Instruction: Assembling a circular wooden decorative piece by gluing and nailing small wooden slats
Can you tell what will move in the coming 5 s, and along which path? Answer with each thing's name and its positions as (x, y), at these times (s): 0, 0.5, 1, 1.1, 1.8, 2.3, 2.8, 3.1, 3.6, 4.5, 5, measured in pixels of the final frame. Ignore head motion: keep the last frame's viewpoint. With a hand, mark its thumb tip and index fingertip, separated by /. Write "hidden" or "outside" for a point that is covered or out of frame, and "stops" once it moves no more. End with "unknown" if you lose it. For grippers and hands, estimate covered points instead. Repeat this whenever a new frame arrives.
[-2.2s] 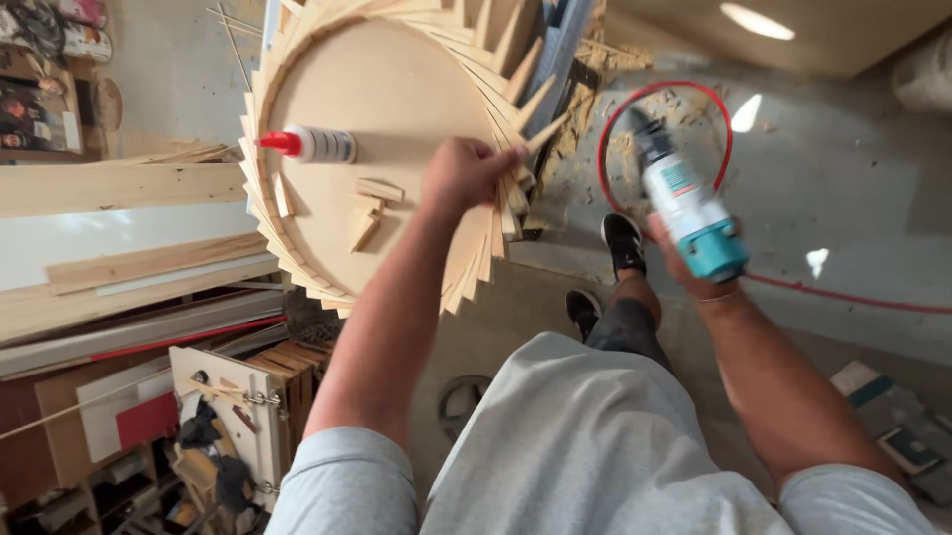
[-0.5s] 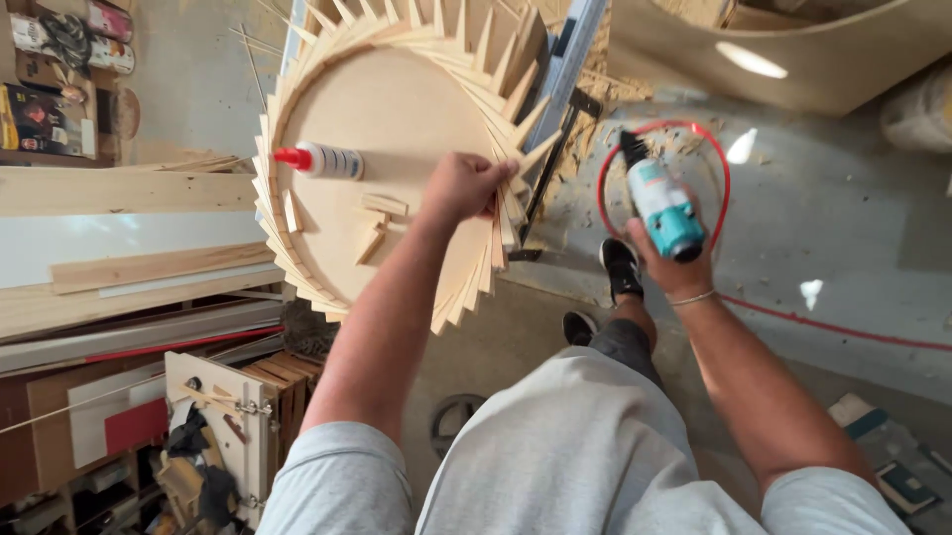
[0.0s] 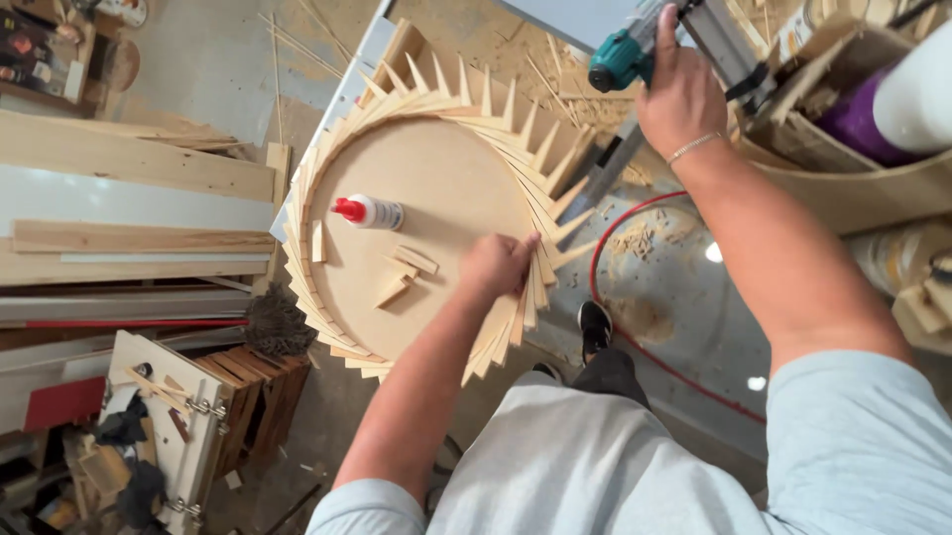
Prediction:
teal and silver pneumatic nail gun: (632, 49) (581, 34) (612, 69) stops
left hand: (540, 233)/(517, 276) (535, 225)/(515, 269) (530, 224)/(516, 271) (527, 228)/(516, 271) (392, 236)/(330, 214) (390, 230)/(345, 207) (398, 316)/(363, 295) (406, 334)/(377, 314) (425, 362)/(405, 342) (431, 361)/(414, 340) (447, 377)/(429, 352)
right hand: (647, 80)/(669, 13) (626, 43)/(606, 1) (634, 62)/(649, 73) (654, 96)/(665, 126) (600, 340)/(635, 372) (545, 374)/(542, 361) (538, 356)/(526, 328) (533, 352)/(525, 327) (551, 314)/(546, 290) (549, 313)/(544, 291) (556, 313)/(554, 290)

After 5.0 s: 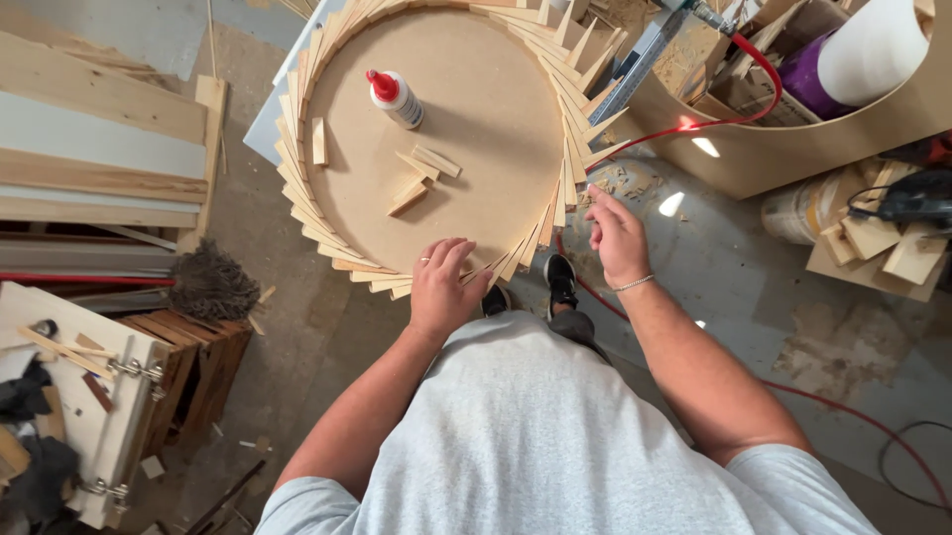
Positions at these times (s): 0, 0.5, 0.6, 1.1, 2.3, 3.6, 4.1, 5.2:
small tapered wooden slat: (408, 198) (408, 198) (408, 198) (408, 198) (421, 193) (596, 214) (602, 243) (594, 219)
left hand: (488, 273)/(472, 246) (491, 279)/(476, 252) (489, 279)/(476, 253) (488, 280)/(477, 255) (424, 210)/(407, 201) (583, 231)/(579, 220) (611, 252)/(607, 230) (596, 231)/(596, 224)
right hand: (596, 207)/(592, 187) (593, 194)/(586, 181) (593, 193)/(585, 182) (626, 177)/(608, 162) (639, 233)/(655, 199) (619, 202)/(603, 174) (627, 218)/(614, 183) (676, 240)/(630, 233)

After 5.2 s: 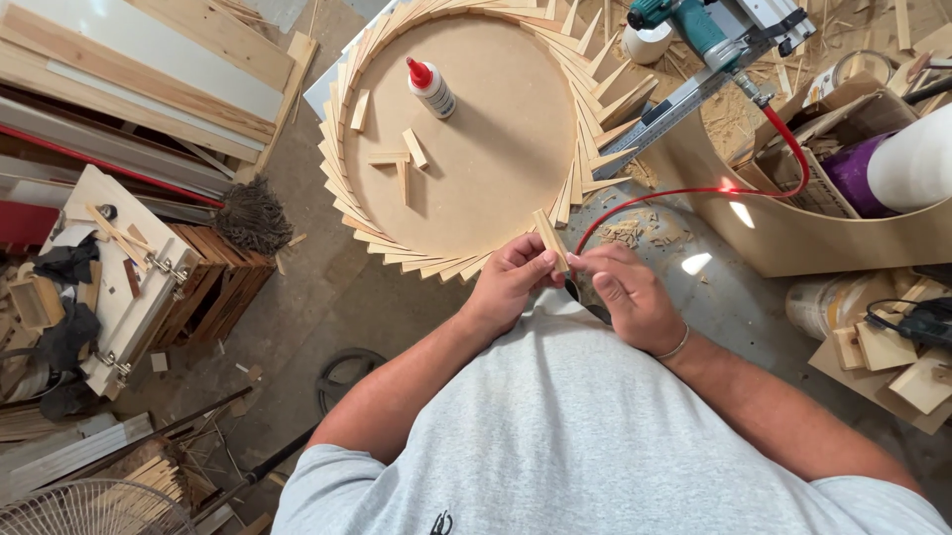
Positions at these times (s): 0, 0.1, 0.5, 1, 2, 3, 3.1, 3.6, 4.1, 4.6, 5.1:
teal and silver pneumatic nail gun: (686, 18) (686, 18) (686, 18) (686, 18) (686, 18) (686, 18) (686, 18) (686, 18) (686, 18) outside (676, 6)
small tapered wooden slat: (550, 241) (550, 240) (549, 232) (561, 240) (590, 221) (582, 214) (582, 216) (586, 217) (593, 211) stops
left hand: (553, 253)/(558, 248) (552, 252)/(556, 247) (551, 244)/(554, 236) (566, 249)/(565, 243) (555, 210)/(547, 194) (569, 209)/(553, 201) (569, 205)/(552, 200) (578, 216)/(552, 202) stops
right hand: (598, 273)/(568, 259) (591, 275)/(569, 259) (604, 266)/(572, 252) (584, 261)/(578, 256) (609, 214)/(603, 209) (598, 207)/(592, 207) (598, 208)/(592, 207) (600, 208)/(593, 208) (718, 155)/(700, 174) (718, 16)/(706, 66) (665, 44)/outside

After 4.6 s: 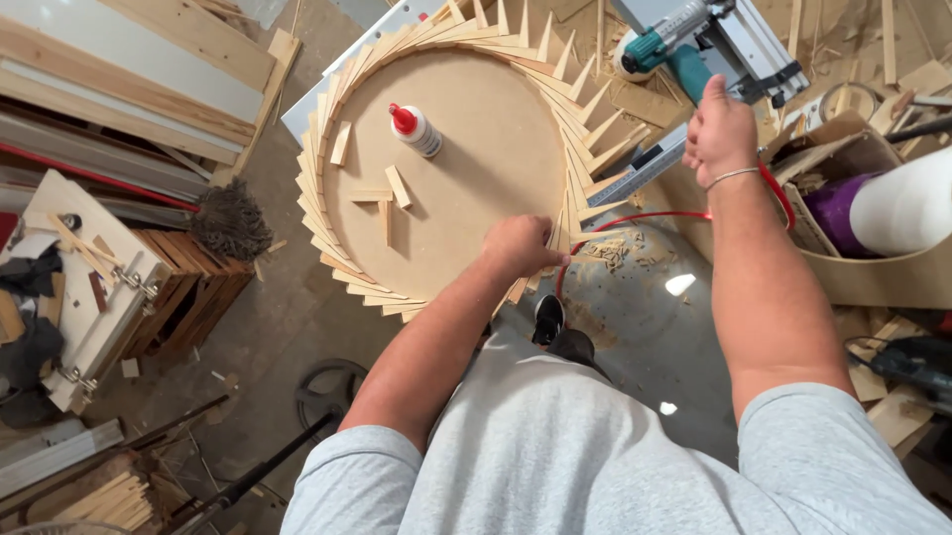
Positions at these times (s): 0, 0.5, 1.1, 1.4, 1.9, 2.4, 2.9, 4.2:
teal and silver pneumatic nail gun: (672, 42) (669, 31) (818, 126) (717, 329) (577, 369) (585, 371) (577, 355) (756, 162)
right hand: (721, 72)/(706, 122) (663, 79)/(715, 37) (760, 152)/(824, 148) (672, 315)/(697, 322) (556, 341)/(570, 335) (566, 330)/(574, 326) (552, 335)/(565, 328) (713, 182)/(735, 171)

